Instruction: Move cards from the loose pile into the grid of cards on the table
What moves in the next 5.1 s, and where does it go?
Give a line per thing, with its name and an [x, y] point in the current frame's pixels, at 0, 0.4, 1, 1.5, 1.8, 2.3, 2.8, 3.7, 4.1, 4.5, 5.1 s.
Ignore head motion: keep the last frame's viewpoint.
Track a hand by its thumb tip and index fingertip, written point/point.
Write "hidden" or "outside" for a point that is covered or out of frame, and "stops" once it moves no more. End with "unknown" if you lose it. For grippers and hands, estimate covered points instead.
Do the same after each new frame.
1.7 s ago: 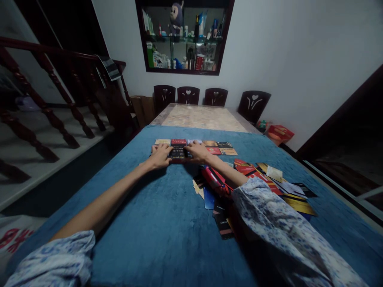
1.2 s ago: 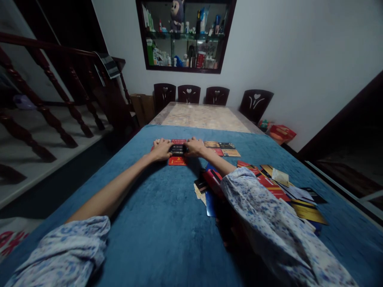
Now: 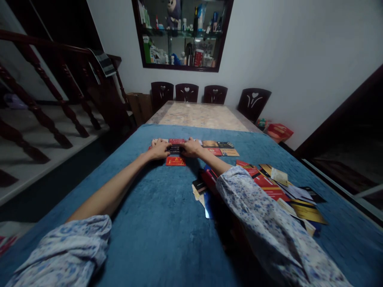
left hand: [168, 153]/[172, 148] [168, 152]/[172, 148] [178, 158]/[182, 160] [196, 171]/[202, 170] [206, 181]/[213, 175] [207, 184]/[214, 178] [203, 186]/[210, 178] [201, 179]/[208, 178] [198, 176]/[209, 171] [197, 176]/[206, 173] [199, 177]/[205, 175]
right hand: [183, 153]/[181, 149] [184, 153]/[182, 148] [195, 155]/[193, 155] [211, 166]/[210, 167] [218, 178]/[217, 177] [213, 193]/[214, 181] [215, 196]/[213, 185] [222, 182]/[219, 183] [224, 179]/[218, 176] [224, 180]/[217, 172] [223, 177]/[218, 174]

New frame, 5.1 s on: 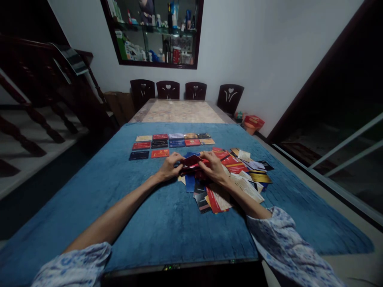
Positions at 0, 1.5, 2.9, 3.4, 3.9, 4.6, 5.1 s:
red card with gold print: [191, 161] [184, 161] [183, 165] [182, 165] [178, 163] [163, 155] [160, 153]
left hand: [181, 164]/[186, 162] [176, 160]/[177, 160] [174, 170]/[180, 160] [176, 172]/[179, 158] [171, 170]/[176, 158] [155, 161]/[159, 153] [152, 158]/[157, 150]
right hand: [200, 161]/[196, 160] [192, 163]/[189, 162] [189, 168]/[185, 157] [189, 171]/[186, 157] [185, 170]/[185, 158] [171, 161]/[171, 154] [168, 157]/[167, 152]

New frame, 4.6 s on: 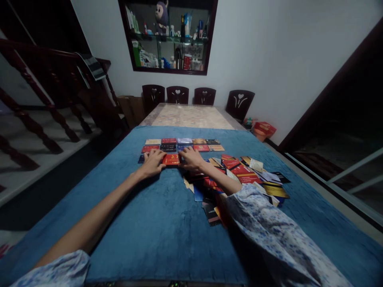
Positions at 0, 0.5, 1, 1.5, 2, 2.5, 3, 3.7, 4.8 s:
left hand: [164, 165]/[168, 156] [161, 162]/[165, 154] [160, 162]/[165, 156] [161, 161]/[164, 158] [162, 160]/[164, 160] [164, 158]/[166, 160] [174, 162]/[178, 163] [197, 173]/[199, 176] [196, 180]/[196, 177]
right hand: [179, 165]/[180, 159] [176, 161]/[176, 156] [176, 161]/[175, 157] [176, 160]/[175, 160] [175, 159]/[174, 157] [193, 152]/[190, 150] [213, 159]/[210, 159] [220, 167]/[217, 167] [208, 178]/[203, 172]

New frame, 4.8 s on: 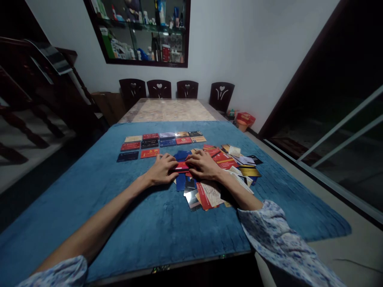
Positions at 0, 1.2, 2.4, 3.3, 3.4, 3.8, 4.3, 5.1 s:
red card with gold print: [182, 167] [179, 164] [176, 163] [176, 162] [175, 161] [174, 163] [165, 160] [149, 156]
left hand: [178, 173]/[178, 170] [171, 164]/[177, 163] [169, 168]/[176, 158] [169, 167]/[174, 154] [169, 168]/[173, 154] [168, 169]/[172, 155] [160, 166]/[165, 154] [147, 164]/[151, 153]
right hand: [189, 170]/[185, 165] [187, 160]/[185, 162] [186, 167]/[180, 157] [185, 164]/[181, 153] [185, 165]/[181, 153] [185, 167]/[180, 154] [177, 166]/[174, 153] [163, 162]/[162, 154]

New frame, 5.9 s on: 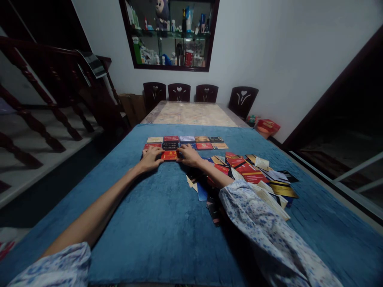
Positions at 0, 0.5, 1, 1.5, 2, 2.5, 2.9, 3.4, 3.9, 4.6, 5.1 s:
left hand: [162, 160]/[165, 153] [162, 160]/[166, 155] [162, 159]/[167, 156] [163, 159]/[166, 156] [170, 159]/[172, 160] [185, 163]/[188, 164] [200, 167]/[203, 166] [205, 171]/[212, 163] [207, 173]/[211, 166] [208, 168]/[211, 167] [203, 162]/[207, 163]
right hand: [177, 161]/[177, 155] [177, 160]/[178, 157] [176, 159]/[177, 157] [178, 157]/[176, 152] [198, 156]/[194, 153] [214, 160]/[211, 159] [223, 164]/[220, 162] [222, 176]/[222, 170] [222, 178]/[221, 173] [224, 172]/[222, 173] [226, 166]/[221, 166]

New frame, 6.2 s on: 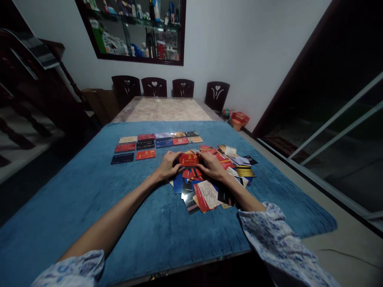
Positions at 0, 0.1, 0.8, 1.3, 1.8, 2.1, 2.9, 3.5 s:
red card with gold print: [189, 159] [189, 160] [189, 160] [190, 159] [189, 160] [189, 161] [183, 160] [166, 158]
left hand: [179, 165]/[184, 154] [180, 166]/[184, 154] [181, 167]/[183, 154] [182, 166]/[183, 155] [182, 166]/[183, 156] [181, 166]/[183, 157] [174, 166]/[177, 157] [158, 165]/[161, 156]
right hand: [197, 165]/[193, 153] [197, 165]/[193, 153] [196, 166]/[193, 154] [196, 166]/[194, 155] [197, 167]/[194, 157] [196, 167]/[195, 157] [190, 166]/[189, 157] [175, 164]/[175, 156]

